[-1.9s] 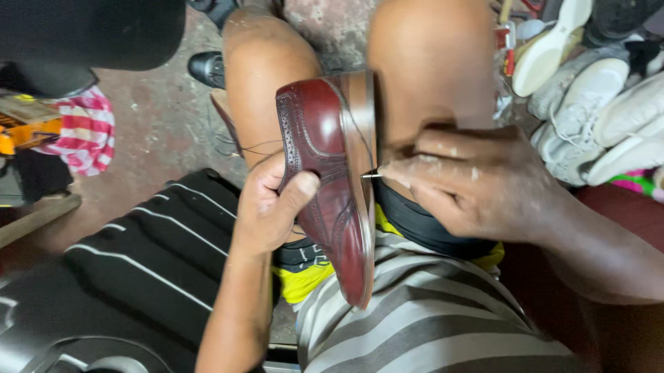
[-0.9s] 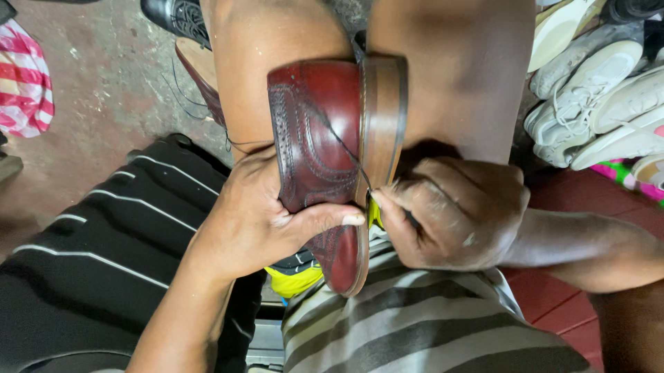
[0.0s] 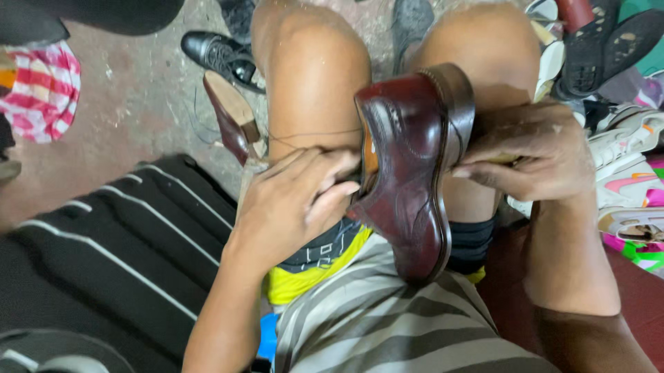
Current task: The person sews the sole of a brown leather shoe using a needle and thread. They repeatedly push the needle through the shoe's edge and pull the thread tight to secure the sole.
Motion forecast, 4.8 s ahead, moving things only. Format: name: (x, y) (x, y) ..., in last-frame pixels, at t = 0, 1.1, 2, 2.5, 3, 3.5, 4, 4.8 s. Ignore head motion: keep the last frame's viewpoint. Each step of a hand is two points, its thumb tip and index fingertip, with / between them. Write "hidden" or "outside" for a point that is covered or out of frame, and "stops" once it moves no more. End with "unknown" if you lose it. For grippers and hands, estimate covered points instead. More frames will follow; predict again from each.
burgundy leather brogue shoe: (412, 171) (385, 154) (383, 123) (370, 109) (391, 117) stops
wooden-handled stitching awl: (496, 160) (414, 159) (412, 158) (426, 145) (499, 134) (479, 144) (499, 115) (446, 159)
black sewing thread: (306, 138) (379, 139) (385, 142) (404, 145) (422, 148) (433, 147) (419, 149) (396, 153)
left hand: (347, 193)/(343, 165) (340, 168)/(347, 171) (338, 171)/(338, 166) (333, 169)/(338, 159) (295, 150)/(293, 142) (417, 173)/(438, 133) (401, 158)/(397, 151) (381, 159)/(370, 141)
right hand: (461, 167)/(464, 157) (429, 169)/(428, 155) (429, 177)/(439, 148) (418, 156)/(449, 123) (458, 143)/(520, 132) (439, 163)/(496, 135) (458, 125)/(458, 124) (420, 161)/(429, 151)

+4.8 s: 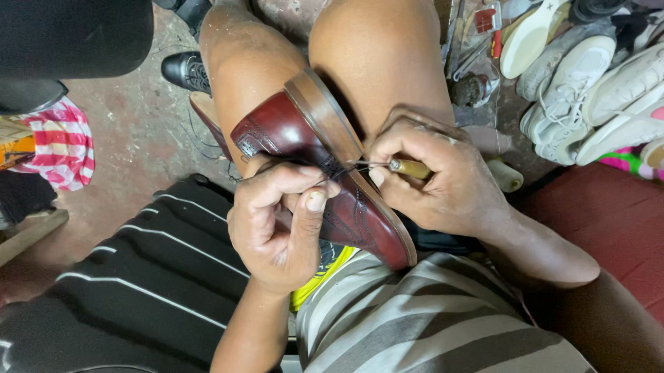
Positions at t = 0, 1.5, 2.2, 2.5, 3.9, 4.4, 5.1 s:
wooden-handled stitching awl: (400, 166) (387, 161) (448, 142) (395, 188) (434, 171) (382, 123) (437, 139)
black sewing thread: (348, 169) (350, 215) (382, 195) (378, 186) (371, 165) (357, 162) (367, 160)
left hand: (318, 187)/(303, 173) (384, 208)/(356, 110) (397, 199)/(346, 104) (391, 196)/(361, 124) (293, 198)/(293, 180) (294, 193)/(292, 176) (287, 185)/(261, 222)
right hand: (375, 171)/(379, 161) (368, 191)/(357, 169) (466, 137)/(456, 120) (420, 182)/(412, 155) (409, 208)/(420, 104) (372, 142)/(343, 75) (408, 158)/(414, 149)

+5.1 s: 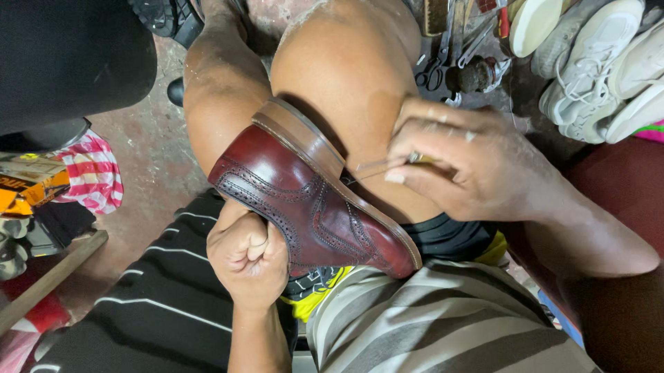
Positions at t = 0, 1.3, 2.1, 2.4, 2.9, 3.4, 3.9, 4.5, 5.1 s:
burgundy leather brogue shoe: (306, 195) (334, 188) (339, 240) (337, 239) (348, 240) (323, 218) (319, 226) (317, 210) (344, 192)
wooden-handled stitching awl: (415, 157) hidden (529, 155) (426, 194) (304, 260) (341, 229) (372, 203) (387, 191) (404, 177)
black sewing thread: (353, 178) hidden hidden (235, 221) stops
left hand: (276, 211)/(254, 249) (314, 208)/(308, 226) (267, 236)/(281, 178) (261, 237)/(281, 173) (279, 227)/(300, 179) (299, 229)/(308, 194) (338, 249)/(325, 212) (337, 239)/(324, 206) (153, 235)/(145, 234)
right hand: (387, 179)/(393, 169) (398, 172)/(416, 183) (545, 126)/(514, 132) (449, 203)/(437, 188) (350, 256)/(310, 252) (381, 230)/(362, 220) (400, 198)/(398, 199) (378, 205)/(373, 205) (379, 182)/(385, 173)

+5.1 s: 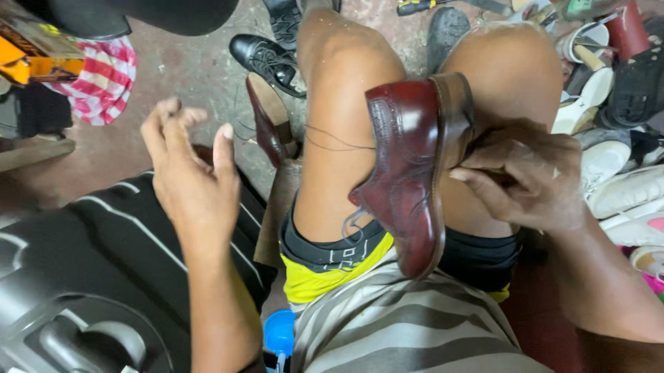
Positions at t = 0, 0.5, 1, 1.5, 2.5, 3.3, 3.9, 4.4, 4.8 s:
burgundy leather brogue shoe: (413, 171) (440, 149) (453, 146) (426, 173) (395, 164) (396, 158) (393, 158) (399, 156) (417, 143)
wooden-handled stitching awl: (488, 173) (517, 135) (515, 148) (512, 163) hidden (447, 172) (469, 170) (487, 169) (508, 163)
black sewing thread: (332, 143) (358, 138) (380, 134) (399, 133) (435, 133) (439, 143) (450, 145) (461, 171) (466, 161)
left hand: (217, 127)/(209, 122) (377, 155)/(373, 144) (376, 179)/(372, 166) (357, 144)/(373, 145) (365, 166)/(377, 171) (361, 170)/(367, 170) (354, 176)/(365, 166) (362, 167)/(360, 167) (385, 181)/(378, 177)
right hand: (455, 172)/(472, 163) (456, 165)/(466, 154) (454, 162)/(460, 151) (457, 166)/(460, 154) (454, 183)/(469, 169) (451, 199)/(467, 160) (440, 187)/(482, 168) (461, 182)/(520, 157) (470, 177)/(529, 153)

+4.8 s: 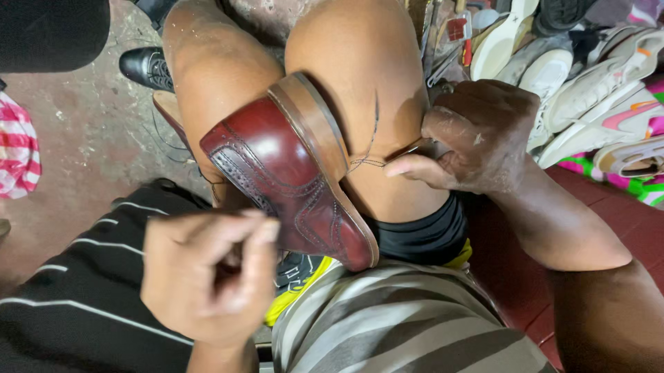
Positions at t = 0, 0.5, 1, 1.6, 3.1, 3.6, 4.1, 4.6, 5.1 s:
wooden-handled stitching awl: (413, 147) (409, 152) (424, 148) (409, 165) (413, 164) (427, 151) (424, 150) (423, 149) (420, 139)
black sewing thread: (367, 160) (350, 155) (357, 188) (360, 183) (363, 169) (369, 166) (379, 165) (386, 159) (378, 157)
left hand: (278, 215)/(267, 214) (349, 204)/(359, 165) (361, 211)/(354, 196) (362, 207)/(359, 196) (347, 193)/(342, 174) (349, 191)/(340, 184) (362, 180)/(348, 166) (388, 177)/(376, 146) (344, 178)/(342, 171)
right hand: (380, 171)/(431, 131) (376, 180)/(440, 145) (384, 157)/(385, 125) (370, 176)/(388, 165) (380, 165)/(383, 154) (388, 160)/(404, 151) (390, 158)/(402, 150) (391, 163)/(401, 155) (390, 150)/(402, 141)

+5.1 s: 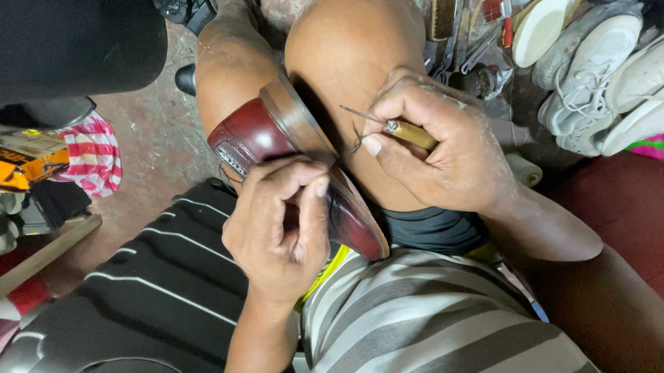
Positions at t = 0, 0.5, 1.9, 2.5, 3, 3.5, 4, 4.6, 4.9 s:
wooden-handled stitching awl: (398, 128) (397, 131) (400, 138) (393, 158) (390, 170) (404, 153) (360, 180) (378, 129) (394, 117)
black sewing thread: (353, 148) (354, 147) (344, 156) (331, 166) (345, 170) (362, 196) (371, 222) (374, 216) (340, 134)
left hand: (320, 169)/(312, 162) (360, 162)/(339, 140) (306, 175)/(293, 163) (284, 194)/(275, 175) (326, 190)/(325, 155) (375, 206)/(334, 141) (369, 213)/(305, 154) (379, 214)/(349, 169) (383, 207)/(341, 150)
right hand: (370, 141)/(380, 132) (368, 147)/(375, 136) (376, 147)/(381, 141) (358, 175)/(356, 150) (361, 183)/(362, 171) (373, 161)/(359, 144) (341, 197)/(331, 179) (348, 132)/(356, 119) (392, 129)/(382, 112)

